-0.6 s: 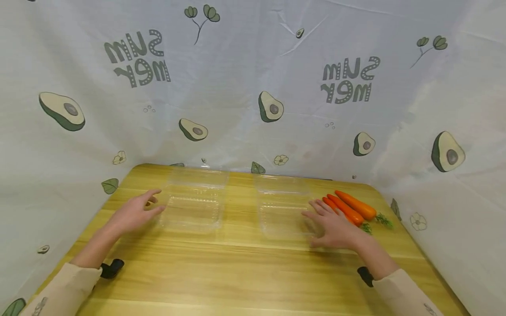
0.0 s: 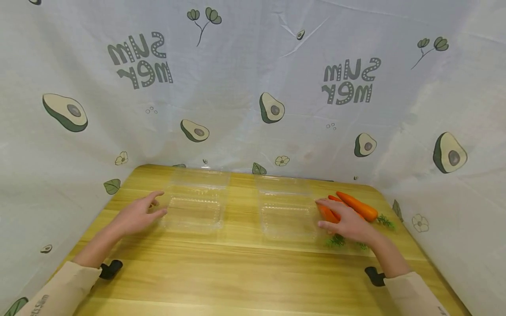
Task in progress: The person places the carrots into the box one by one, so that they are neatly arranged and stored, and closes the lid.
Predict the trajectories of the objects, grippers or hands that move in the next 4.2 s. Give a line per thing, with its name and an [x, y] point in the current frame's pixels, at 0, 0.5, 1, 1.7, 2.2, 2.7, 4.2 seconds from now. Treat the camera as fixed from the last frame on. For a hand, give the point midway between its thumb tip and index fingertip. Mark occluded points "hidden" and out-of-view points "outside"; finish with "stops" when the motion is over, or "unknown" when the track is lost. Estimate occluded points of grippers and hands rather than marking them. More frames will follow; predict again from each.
right hand: [327, 214] [339, 210] [343, 211] [346, 217] [346, 223] [346, 228] [348, 230]

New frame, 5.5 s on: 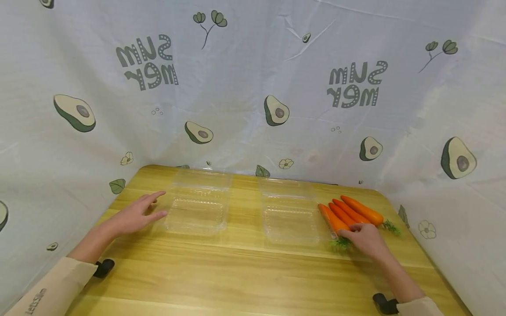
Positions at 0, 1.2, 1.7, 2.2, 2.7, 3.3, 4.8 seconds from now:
orange carrot with green leaves: [333, 220] [341, 206] [332, 198] [311, 188] [289, 183] [269, 178] [222, 184]
right hand: [355, 230] [362, 217] [353, 206] [331, 196] [311, 189] [289, 185] [242, 188]

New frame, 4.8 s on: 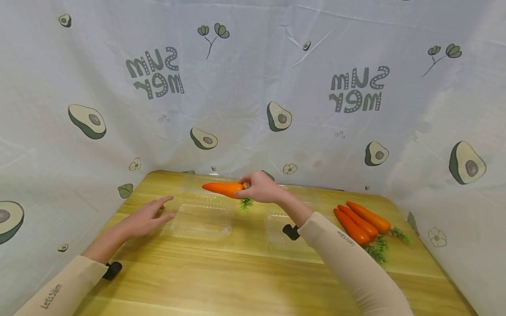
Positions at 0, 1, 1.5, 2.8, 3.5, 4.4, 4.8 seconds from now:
orange carrot with green leaves: [225, 189] [210, 192] [207, 195] [201, 204] [202, 209] stops
right hand: [245, 192] [228, 195] [224, 198] [219, 208] [227, 213] stops

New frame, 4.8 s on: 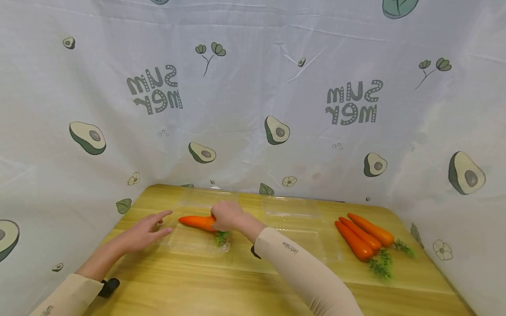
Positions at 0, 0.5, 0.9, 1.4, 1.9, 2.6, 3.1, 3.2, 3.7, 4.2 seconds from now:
right hand: [224, 226] [220, 224] [223, 221] [235, 218] [257, 217] [288, 215] [308, 218] [311, 218] [323, 221] [336, 225]

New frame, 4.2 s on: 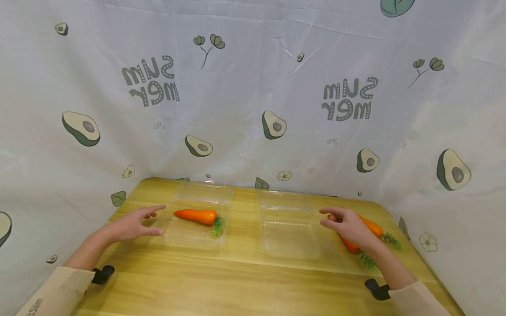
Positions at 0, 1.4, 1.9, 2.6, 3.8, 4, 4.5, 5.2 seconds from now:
orange carrot with green leaves: [350, 244] [350, 244] [350, 244] [350, 244] [340, 233] stops
right hand: [330, 218] [355, 231] [360, 234] [364, 238] [363, 243] [362, 245] [364, 250] [366, 251]

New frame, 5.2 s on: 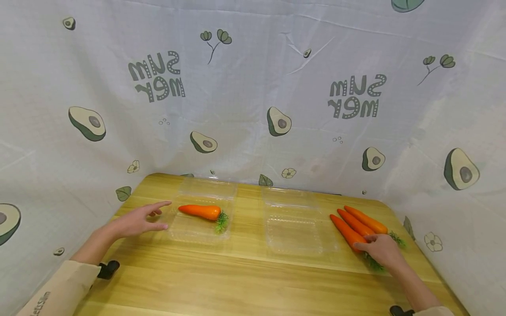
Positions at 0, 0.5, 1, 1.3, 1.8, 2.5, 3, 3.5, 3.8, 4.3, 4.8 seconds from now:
orange carrot with green leaves: [349, 233] [349, 230] [350, 224] [348, 221] [346, 216] [333, 209] [318, 206] [297, 201] [286, 199] [268, 196] [251, 200]
right hand: [370, 249] [368, 241] [371, 234] [370, 230] [367, 225] [353, 220] [338, 216] [317, 210] [306, 206] [288, 204] [270, 206]

